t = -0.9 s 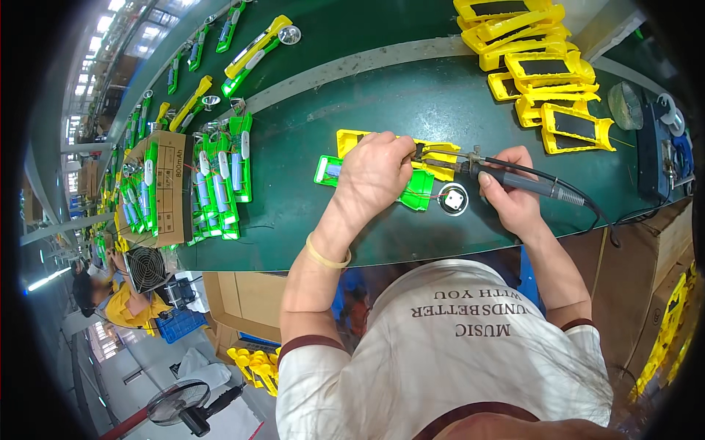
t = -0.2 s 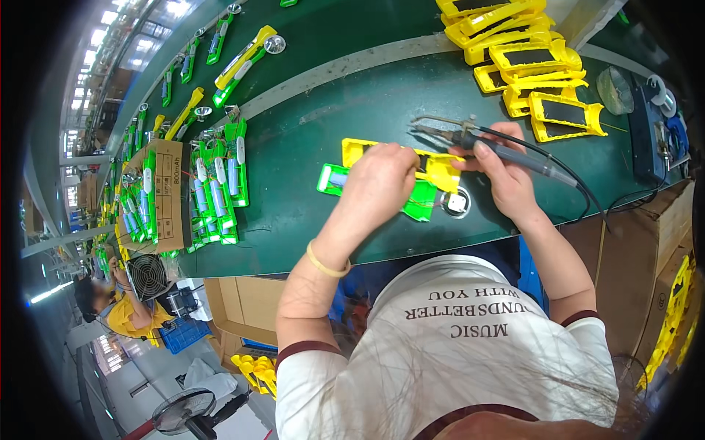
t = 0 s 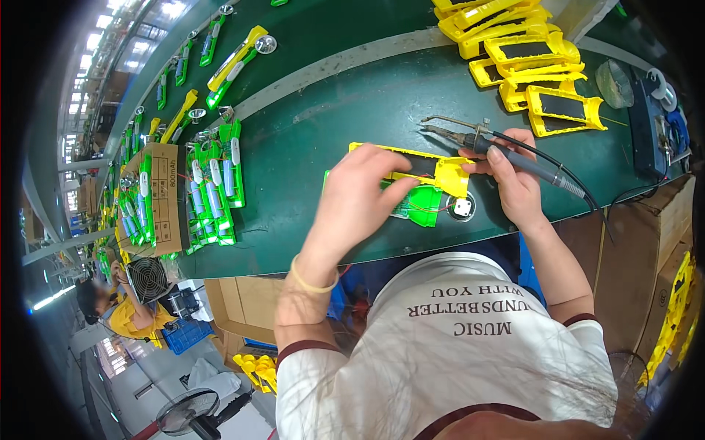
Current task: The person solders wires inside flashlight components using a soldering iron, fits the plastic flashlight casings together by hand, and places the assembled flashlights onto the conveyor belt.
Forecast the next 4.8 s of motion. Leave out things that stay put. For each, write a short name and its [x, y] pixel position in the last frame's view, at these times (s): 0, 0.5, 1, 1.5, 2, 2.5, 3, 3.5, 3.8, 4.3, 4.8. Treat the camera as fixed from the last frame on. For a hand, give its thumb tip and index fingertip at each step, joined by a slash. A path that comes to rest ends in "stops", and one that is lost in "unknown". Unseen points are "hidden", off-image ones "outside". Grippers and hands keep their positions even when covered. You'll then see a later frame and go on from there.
soldering iron: [504, 155] [515, 153] [462, 170] [456, 172] [498, 176] [600, 141] [551, 162] [536, 169] [534, 157] [530, 165] [532, 158]
yellow flashlight casing with solar panel: [410, 166] [406, 164] [399, 163] [397, 162] [407, 166] [407, 166] [411, 164] [412, 167] [400, 179] [325, 21] [325, 21]
green flashlight half with battery and reflector: [394, 199] [394, 199] [394, 199] [394, 199] [394, 199] [394, 199] [394, 199] [394, 199] [394, 199] [318, 41] [318, 41]
yellow flashlight casing with solar panel: [563, 107] [563, 107] [563, 107] [563, 107] [563, 107] [569, 110] [469, 141] [466, 121] [463, 115] [455, 130] [453, 128]
green flashlight half with battery and reflector: hidden hidden hidden hidden [263, 4] [263, 4] [263, 4] [263, 4] [263, 4] outside [341, 25]
left hand: [408, 179]/[404, 168] [410, 189]/[408, 180] [356, 166]/[359, 160] [356, 164]/[361, 160] [359, 163]/[360, 160] [356, 163]/[358, 160] [357, 163]/[362, 159] [362, 160]/[368, 146] [357, 195]/[347, 167] outside [324, 75]/[314, 42]
right hand: [494, 151]/[498, 138] [515, 149]/[517, 139] [438, 171]/[453, 157] [431, 174]/[445, 162] [481, 172]/[493, 157] [588, 148]/[594, 121] [566, 201]/[563, 152] [554, 197]/[548, 158] [551, 179]/[542, 148] [545, 191]/[538, 159] [544, 172]/[533, 147]

